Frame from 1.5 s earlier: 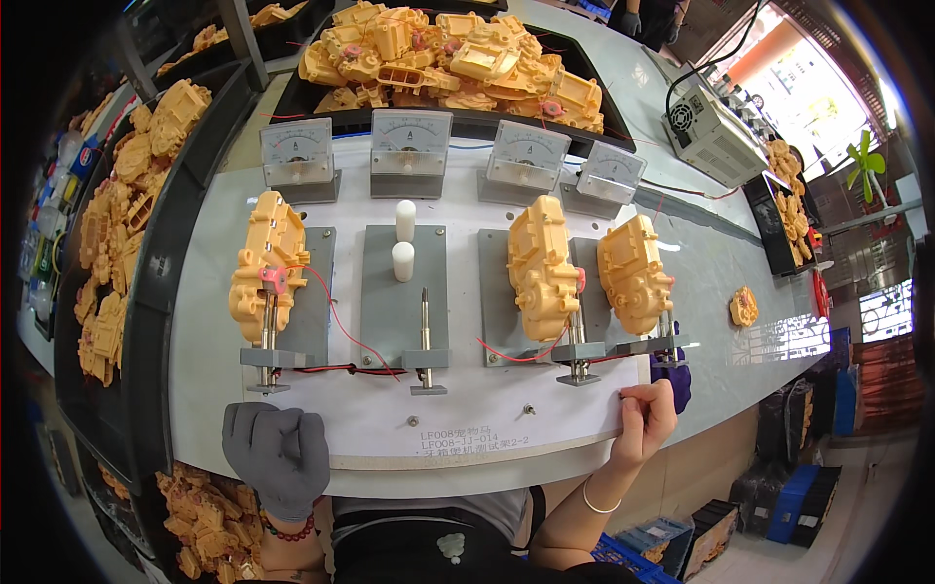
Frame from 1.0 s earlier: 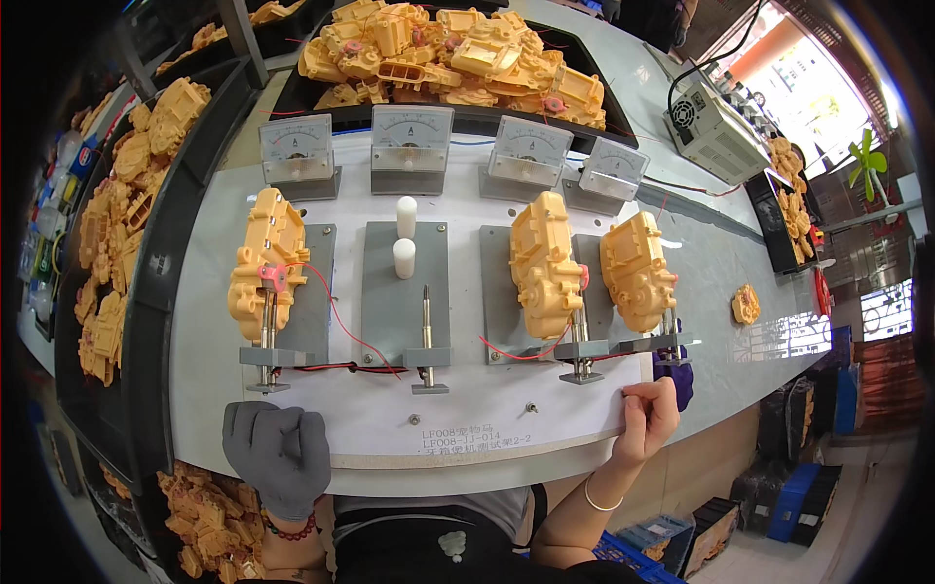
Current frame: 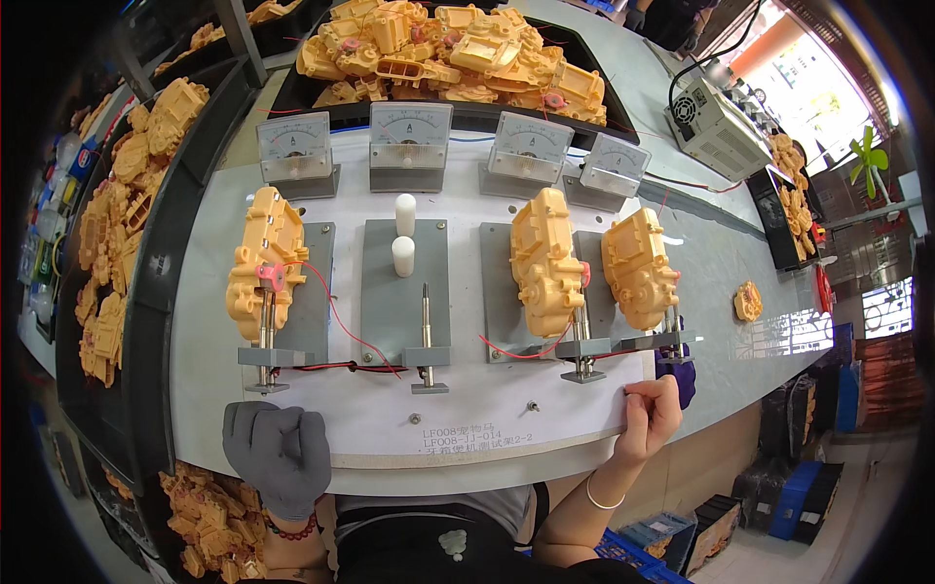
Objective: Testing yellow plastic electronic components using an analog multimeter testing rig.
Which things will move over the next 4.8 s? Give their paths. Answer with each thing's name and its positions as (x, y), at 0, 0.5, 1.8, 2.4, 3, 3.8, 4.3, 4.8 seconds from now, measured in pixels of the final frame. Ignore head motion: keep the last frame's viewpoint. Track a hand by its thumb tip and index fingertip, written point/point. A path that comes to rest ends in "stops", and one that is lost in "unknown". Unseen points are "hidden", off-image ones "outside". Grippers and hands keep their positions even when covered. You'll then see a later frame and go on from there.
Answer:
left hand: (301, 415)/(296, 419) (301, 416)/(296, 421) (288, 416)/(286, 423) (292, 416)/(289, 419) (294, 416)/(288, 419) (288, 421)/(278, 417) (290, 423)/(279, 407) (289, 424)/(282, 411)

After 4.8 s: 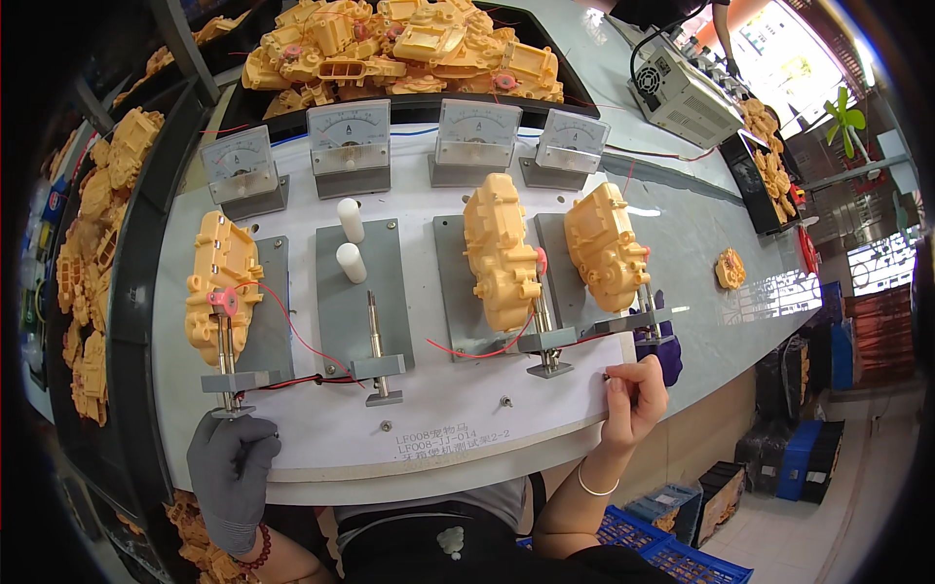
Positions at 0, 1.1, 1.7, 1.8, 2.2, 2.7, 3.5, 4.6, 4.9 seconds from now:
right hand: (610, 379)/(611, 375) (612, 378)/(619, 367) (531, 406)/(559, 389) (512, 402)/(540, 381) (505, 409)/(535, 377) (516, 405)/(525, 385) stops

